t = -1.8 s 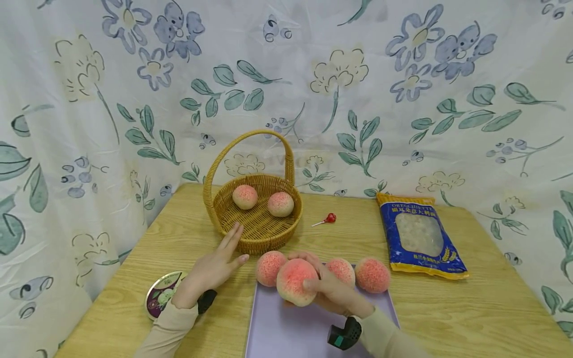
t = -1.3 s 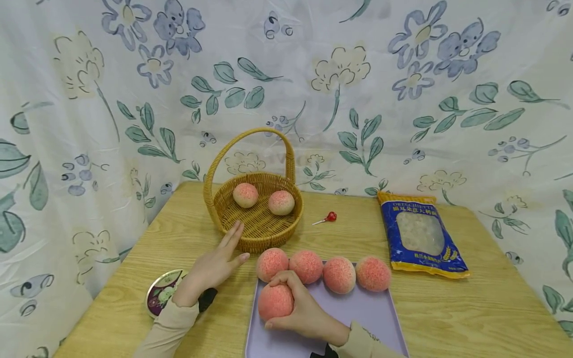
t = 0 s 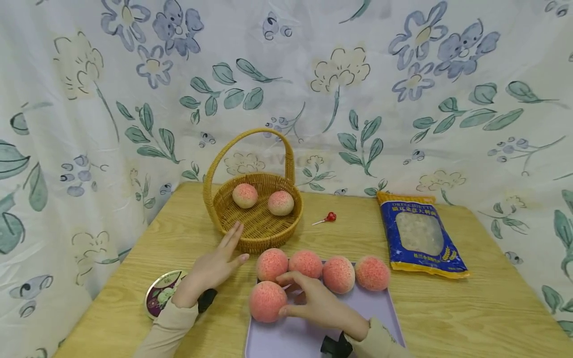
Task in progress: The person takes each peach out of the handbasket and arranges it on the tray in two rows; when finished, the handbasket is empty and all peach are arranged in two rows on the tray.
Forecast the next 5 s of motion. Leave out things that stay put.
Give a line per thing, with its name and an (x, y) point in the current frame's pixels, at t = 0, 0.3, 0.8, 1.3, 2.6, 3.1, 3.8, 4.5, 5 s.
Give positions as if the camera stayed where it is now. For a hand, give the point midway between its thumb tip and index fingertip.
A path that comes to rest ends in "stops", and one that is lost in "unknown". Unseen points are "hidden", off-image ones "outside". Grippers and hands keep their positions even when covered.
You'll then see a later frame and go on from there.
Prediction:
pink and cream peach: (244, 196) (244, 196) (244, 196) (244, 196) (231, 205) (245, 191) (301, 189) (318, 252) (312, 290)
right hand: (272, 295) (276, 270) (264, 201) (252, 171) (216, 205) (236, 178) (294, 174) (305, 241) (300, 280)

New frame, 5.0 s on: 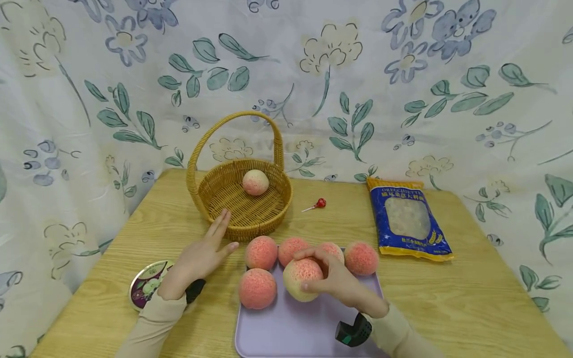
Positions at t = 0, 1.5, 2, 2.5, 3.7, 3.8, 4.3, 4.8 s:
pink and cream peach: (303, 278) (293, 291) stops
right hand: (290, 270) (277, 291) (263, 225) (243, 183) (241, 224) (242, 224) (238, 186) (232, 173)

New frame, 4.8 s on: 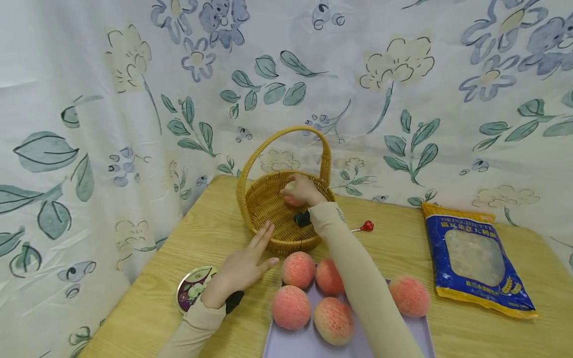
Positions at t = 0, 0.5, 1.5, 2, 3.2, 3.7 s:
pink and cream peach: (295, 193) (287, 197) (288, 191) (331, 202) (389, 314) (375, 331)
right hand: (279, 184) (276, 194) (283, 180) (327, 189) (373, 304) (362, 326)

